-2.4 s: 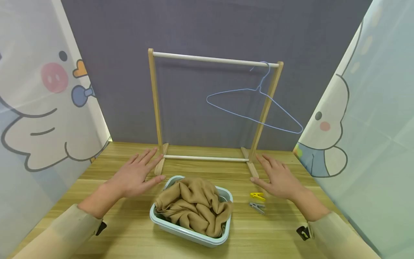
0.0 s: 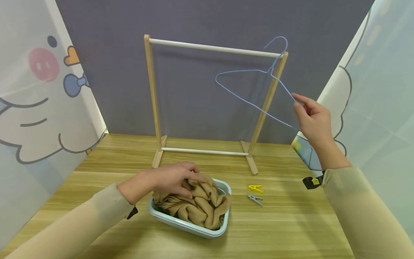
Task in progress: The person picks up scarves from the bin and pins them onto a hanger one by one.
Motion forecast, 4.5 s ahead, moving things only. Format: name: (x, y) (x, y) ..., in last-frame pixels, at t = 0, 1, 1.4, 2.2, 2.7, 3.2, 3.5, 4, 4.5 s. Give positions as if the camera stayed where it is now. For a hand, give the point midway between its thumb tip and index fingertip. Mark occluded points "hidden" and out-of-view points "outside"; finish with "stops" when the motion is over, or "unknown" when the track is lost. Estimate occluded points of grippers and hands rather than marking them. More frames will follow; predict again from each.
light blue wire hanger: (265, 88) (233, 128) (226, 131) (211, 134) (212, 132) (211, 132) (209, 132) (208, 130) (206, 130)
tan scarf: (193, 202) (193, 204) (194, 203) (198, 181) (202, 182) (203, 187) stops
left hand: (199, 193) (201, 191) (201, 184) (201, 140) (206, 143) (217, 160) (223, 174) (226, 156) (229, 156)
right hand: (298, 98) (269, 134) (263, 139) (245, 150) (246, 150) (246, 150) (244, 149) (244, 148) (241, 150)

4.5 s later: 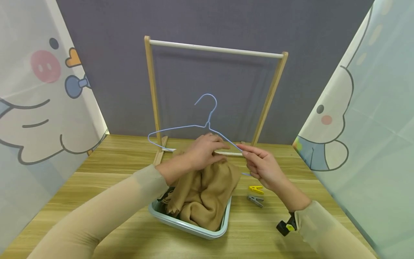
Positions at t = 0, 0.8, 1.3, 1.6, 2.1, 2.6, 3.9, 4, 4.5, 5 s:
light blue wire hanger: (206, 130) (206, 132) (207, 133) (210, 134) (211, 133) (211, 134) (213, 136) stops
left hand: (229, 156) (231, 162) (220, 166) (175, 151) (176, 175) (174, 150) (168, 177) (170, 175) (172, 145) (163, 144)
right hand: (241, 150) (241, 150) (243, 151) (247, 153) (248, 152) (248, 153) (250, 155) stops

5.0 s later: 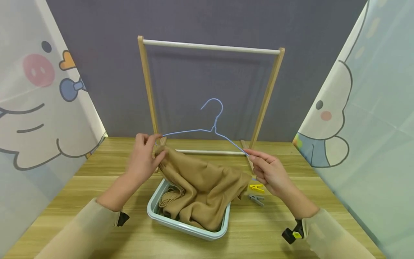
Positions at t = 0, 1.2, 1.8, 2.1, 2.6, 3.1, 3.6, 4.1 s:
light blue wire hanger: (211, 137) (214, 134) (214, 135) (213, 135) (208, 134) (207, 131) (202, 131) (201, 131)
left hand: (160, 145) (166, 144) (161, 143) (152, 147) (196, 170) (211, 165) (219, 158) (235, 175)
right hand: (249, 155) (251, 154) (250, 156) (252, 154) (247, 151) (246, 150) (241, 149) (241, 148)

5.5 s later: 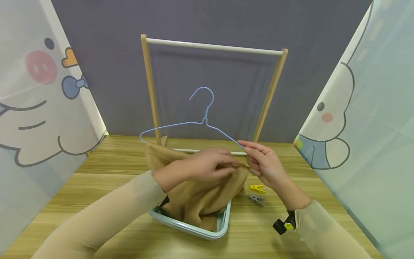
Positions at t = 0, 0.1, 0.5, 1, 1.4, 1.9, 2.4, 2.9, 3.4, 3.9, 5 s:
light blue wire hanger: (202, 129) (206, 127) (217, 121) (219, 123) (218, 124) (216, 129) (216, 131) (218, 130) (212, 129) (210, 130) (207, 128)
tan scarf: (198, 189) (200, 187) (203, 179) (204, 180) (203, 180) (201, 182) (199, 180) (199, 180) (199, 183) stops
left hand: (236, 170) (225, 163) (156, 146) (164, 159) (168, 161) (171, 153) (171, 142) (158, 145) (205, 166) (221, 165) (244, 163)
right hand: (244, 146) (247, 145) (261, 140) (262, 142) (261, 144) (258, 148) (255, 152) (259, 149) (255, 147) (253, 147) (251, 145)

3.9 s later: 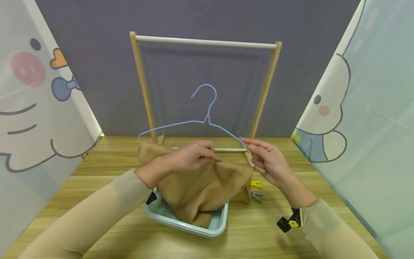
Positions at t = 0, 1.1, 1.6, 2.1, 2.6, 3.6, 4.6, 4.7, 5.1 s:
light blue wire hanger: (204, 128) (201, 127) (200, 121) (197, 115) (204, 110) (217, 106) (211, 120) (211, 121) (206, 117)
tan scarf: (195, 181) (197, 183) (199, 183) (199, 186) (201, 177) (206, 164) (204, 175) (203, 175) (200, 174)
left hand: (216, 163) (239, 160) (237, 158) (242, 173) (225, 149) (145, 142) (168, 126) stops
right hand: (248, 145) (245, 142) (247, 134) (244, 129) (253, 123) (267, 119) (259, 128) (259, 127) (252, 123)

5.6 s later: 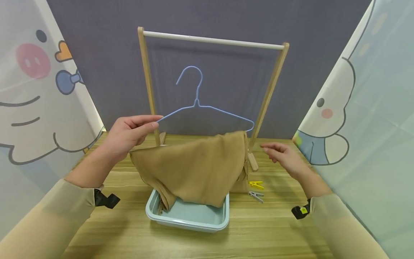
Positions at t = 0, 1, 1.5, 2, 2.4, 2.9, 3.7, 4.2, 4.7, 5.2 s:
light blue wire hanger: (196, 114) (199, 118) (200, 116) (202, 115) (206, 113) (208, 114) (210, 114) (209, 113) (206, 113) (204, 114)
yellow clothespin: (256, 184) (256, 184) (261, 164) (231, 150) (196, 142) (175, 139) (166, 142) (164, 142) (161, 142) (160, 143)
left hand: (157, 122) (161, 125) (161, 123) (164, 120) (168, 118) (169, 119) (170, 119) (169, 119) (165, 119) (163, 120)
right hand: (264, 149) (262, 188) (269, 167) (237, 148) (200, 138) (176, 135) (163, 139) (163, 138) (211, 143) (256, 174)

